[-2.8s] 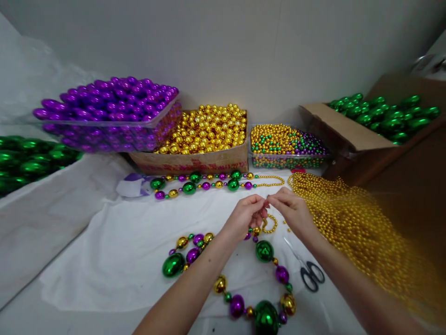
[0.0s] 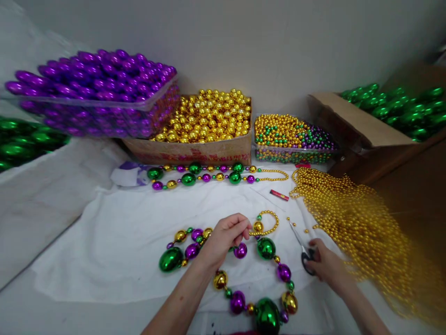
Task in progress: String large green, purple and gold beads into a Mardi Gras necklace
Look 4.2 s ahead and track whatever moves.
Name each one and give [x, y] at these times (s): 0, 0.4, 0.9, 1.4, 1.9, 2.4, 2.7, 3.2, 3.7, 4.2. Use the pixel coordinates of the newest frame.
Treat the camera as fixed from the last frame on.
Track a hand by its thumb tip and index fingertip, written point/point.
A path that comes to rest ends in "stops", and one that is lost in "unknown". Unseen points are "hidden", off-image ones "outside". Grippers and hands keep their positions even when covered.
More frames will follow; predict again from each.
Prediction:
large-bead Mardi Gras necklace: [238, 267] [235, 270] [233, 273] [234, 276] stops
left hand: [249, 222]/[250, 229] [250, 222]/[253, 230] [246, 226]/[250, 231] [249, 238]/[248, 247] [249, 238]/[247, 243] [258, 246]/[260, 236] [249, 231]/[247, 241] [246, 232]/[249, 229] [260, 249]/[259, 247] [254, 246]/[250, 255]
right hand: [312, 260]/[309, 248] [250, 228]/[249, 222] [260, 236]/[261, 242] [251, 234]/[253, 241] [253, 247]/[256, 251] [259, 230]/[263, 238] [256, 243]/[257, 242] [255, 251]/[259, 258] [257, 243]/[261, 249] [253, 248]/[256, 256]

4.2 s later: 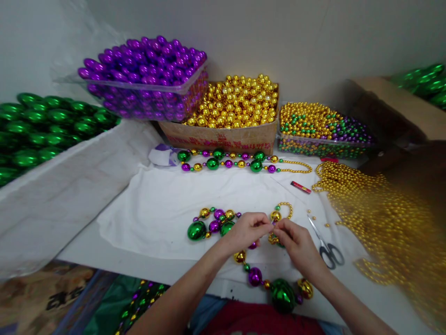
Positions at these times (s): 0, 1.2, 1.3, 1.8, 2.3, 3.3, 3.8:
left hand: [275, 227]/[270, 235] [277, 229]/[270, 235] [273, 228]/[268, 235] [268, 226]/[268, 234] [257, 231]/[259, 241] [267, 251]/[266, 266] [262, 209]/[260, 217]
right hand: [273, 229]/[275, 237] [278, 215]/[271, 218] [273, 216]/[266, 221] [271, 223]/[271, 231] [297, 218]/[298, 224] [296, 239]/[301, 253] [268, 214]/[267, 219]

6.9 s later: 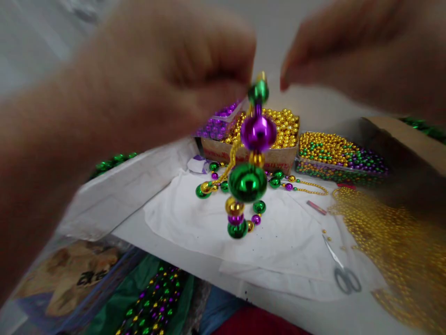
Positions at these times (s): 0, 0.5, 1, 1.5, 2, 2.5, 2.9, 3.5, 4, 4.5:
large-bead Mardi Gras necklace: hidden [274, 228] [274, 203] [277, 237] [276, 235] [275, 240] [276, 238] [275, 230] [276, 234] [279, 231]

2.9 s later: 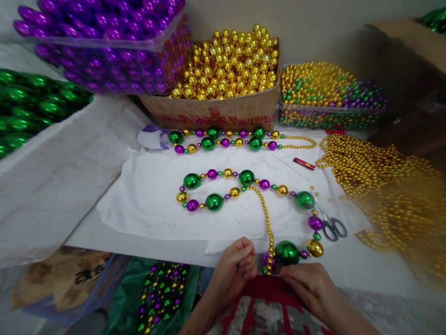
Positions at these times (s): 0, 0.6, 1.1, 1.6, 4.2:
large-bead Mardi Gras necklace: [259, 212] [257, 206] [259, 211] [261, 208] [220, 218]
left hand: [255, 246]/[249, 254] [271, 242]/[267, 251] [275, 245]/[271, 257] [287, 248]/[286, 267] [213, 253]/[230, 246]
right hand: [282, 277]/[285, 292] [286, 268]/[277, 271] [285, 273]/[273, 267] [285, 263]/[268, 245] unknown

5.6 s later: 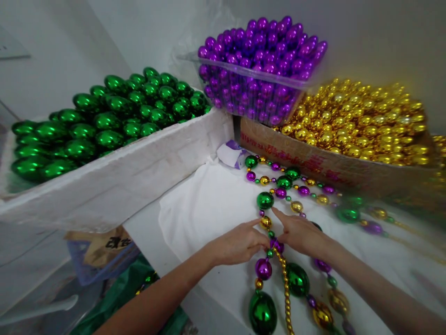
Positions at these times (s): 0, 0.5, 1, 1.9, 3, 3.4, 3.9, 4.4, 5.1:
large-bead Mardi Gras necklace: [291, 265] [308, 309] outside outside hidden hidden hidden outside outside
left hand: [267, 247]/[273, 258] [289, 320]/[292, 333] outside outside unknown
right hand: [281, 237]/[272, 209] [321, 325]/outside outside outside unknown

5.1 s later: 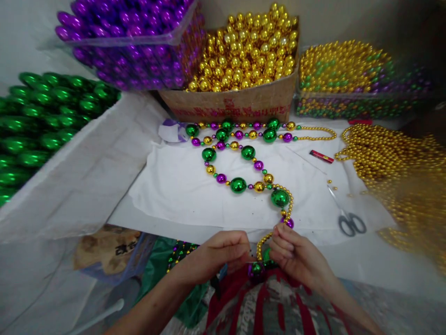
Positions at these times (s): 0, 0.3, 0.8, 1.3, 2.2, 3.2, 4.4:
large-bead Mardi Gras necklace: [258, 197] [258, 196] hidden hidden [285, 206] [282, 194] [326, 195]
left hand: [251, 249]/[240, 266] [257, 247]/[250, 266] unknown
right hand: [278, 228]/[284, 241] [284, 218]/[288, 230] unknown

